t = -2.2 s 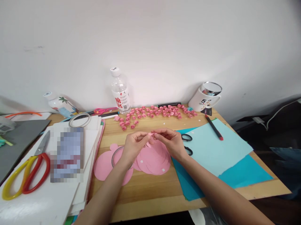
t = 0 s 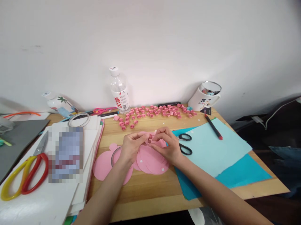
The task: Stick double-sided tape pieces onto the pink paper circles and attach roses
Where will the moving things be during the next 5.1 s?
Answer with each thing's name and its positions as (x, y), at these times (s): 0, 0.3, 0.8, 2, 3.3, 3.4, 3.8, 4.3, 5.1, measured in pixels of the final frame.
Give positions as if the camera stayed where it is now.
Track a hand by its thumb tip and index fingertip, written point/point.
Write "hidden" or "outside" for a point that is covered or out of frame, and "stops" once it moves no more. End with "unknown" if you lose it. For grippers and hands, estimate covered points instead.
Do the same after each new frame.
left hand: (150, 135)/(150, 137) (149, 135)/(148, 138) (149, 134)/(149, 135) (152, 138)/(153, 139) (154, 140)/(153, 131) (154, 140)/(152, 128) (153, 140)/(153, 137) (155, 140)/(152, 129) (154, 139)/(156, 136)
right hand: (151, 143)/(153, 142) (152, 145)/(148, 145) (154, 139)/(152, 141) (155, 138)/(152, 136) (157, 138)/(158, 136) (157, 138)/(159, 136) (156, 141)/(158, 142) (155, 138)/(161, 139) (155, 138)/(159, 139)

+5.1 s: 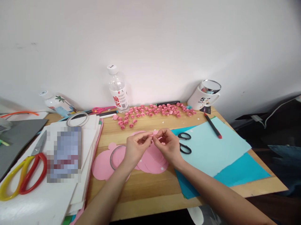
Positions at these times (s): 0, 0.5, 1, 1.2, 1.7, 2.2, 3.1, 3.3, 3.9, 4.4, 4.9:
small rolled pink paper rose: (152, 135) (137, 128) (137, 127) (135, 125) (126, 123) (120, 122) (116, 121) (116, 121) (114, 121) (118, 122) (120, 122)
roll of double-sided tape: (119, 157) (119, 157) (126, 157) (130, 149) (133, 139) (131, 136) (128, 135) (127, 134) (127, 136) (128, 137) (129, 138)
black-handled scissors: (181, 142) (181, 142) (181, 142) (181, 142) (179, 142) (178, 142) (133, 159) (124, 161) (136, 159) (135, 155) (141, 153)
left hand: (153, 138)/(155, 135) (139, 128)/(139, 124) (138, 129)/(139, 124) (135, 129)/(137, 124) (128, 126)/(127, 120) (122, 123)/(118, 118) (118, 123)/(116, 120) (116, 124)/(114, 120) (115, 124)/(113, 120) (119, 125)/(116, 120) (121, 126)/(120, 120)
right hand: (154, 138)/(158, 138) (143, 154)/(135, 155) (137, 163)/(129, 166) (144, 152)/(135, 156) (167, 132)/(161, 129) (187, 145)/(177, 137) (143, 155)/(138, 149) (133, 162)/(129, 150) (133, 162)/(139, 145) (137, 154)/(140, 146) (143, 153)/(147, 148)

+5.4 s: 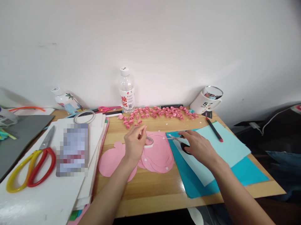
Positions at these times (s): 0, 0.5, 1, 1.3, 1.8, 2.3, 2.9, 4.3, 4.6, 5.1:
small rolled pink paper rose: (144, 126) (149, 130) (151, 131) (153, 132) stops
left hand: (145, 129)/(148, 125) (151, 132)/(153, 130) (152, 133)/(154, 131) (155, 132)/(155, 131) (155, 133)/(155, 130) (155, 134)/(156, 131) (156, 133)/(155, 130) (156, 133)/(154, 130) (155, 132)/(153, 129) (155, 134)/(155, 131)
right hand: (188, 145)/(179, 135) (174, 133)/(173, 136) (171, 135)/(172, 137) (171, 133)/(172, 137) (163, 131)/(164, 135) (158, 134)/(159, 138) (157, 134)/(158, 138) (157, 132)/(160, 133) (156, 132)/(158, 133) (155, 134)/(155, 137)

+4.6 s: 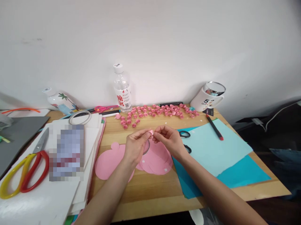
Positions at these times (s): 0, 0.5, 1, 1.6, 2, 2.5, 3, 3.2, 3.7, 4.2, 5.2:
right hand: (154, 133)/(156, 133) (153, 136)/(153, 138) (153, 137)/(152, 139) (153, 137)/(152, 140) (153, 137)/(153, 140) (153, 137)/(154, 140) (154, 136)/(154, 140) (154, 136)/(155, 140) (155, 136)/(156, 139) (156, 133)/(159, 137) (157, 136)/(154, 136)

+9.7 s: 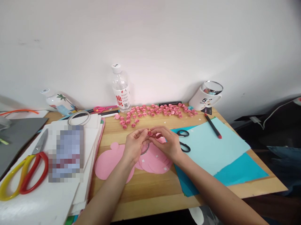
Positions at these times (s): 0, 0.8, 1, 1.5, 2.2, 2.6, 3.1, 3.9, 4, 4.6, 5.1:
small rolled pink paper rose: (150, 133) (143, 117) stops
roll of double-sided tape: (142, 146) (139, 147) (139, 146) (138, 146) (139, 146) (141, 146) (140, 148) (136, 151) stops
pink paper spiral strip: hidden hidden hidden hidden (153, 146) (153, 146) (153, 146) (157, 136) (151, 135) (151, 139) (151, 140)
left hand: (150, 130)/(149, 131) (138, 126)/(139, 127) (137, 126)/(138, 126) (136, 126)/(137, 126) (137, 129)/(138, 125) (148, 139)/(150, 135) (139, 136)/(140, 141) (143, 125)/(151, 138) (140, 123)/(153, 135) (146, 128)/(150, 139) (156, 138)/(154, 134)
right hand: (151, 137)/(151, 135) (146, 120)/(145, 120) (143, 121)/(143, 120) (143, 122)/(140, 123) (155, 133)/(151, 134) (158, 141)/(153, 136) (157, 143)/(154, 135) (167, 130)/(166, 130) (163, 137)/(162, 138) (166, 130)/(164, 127) (157, 139)/(156, 141)

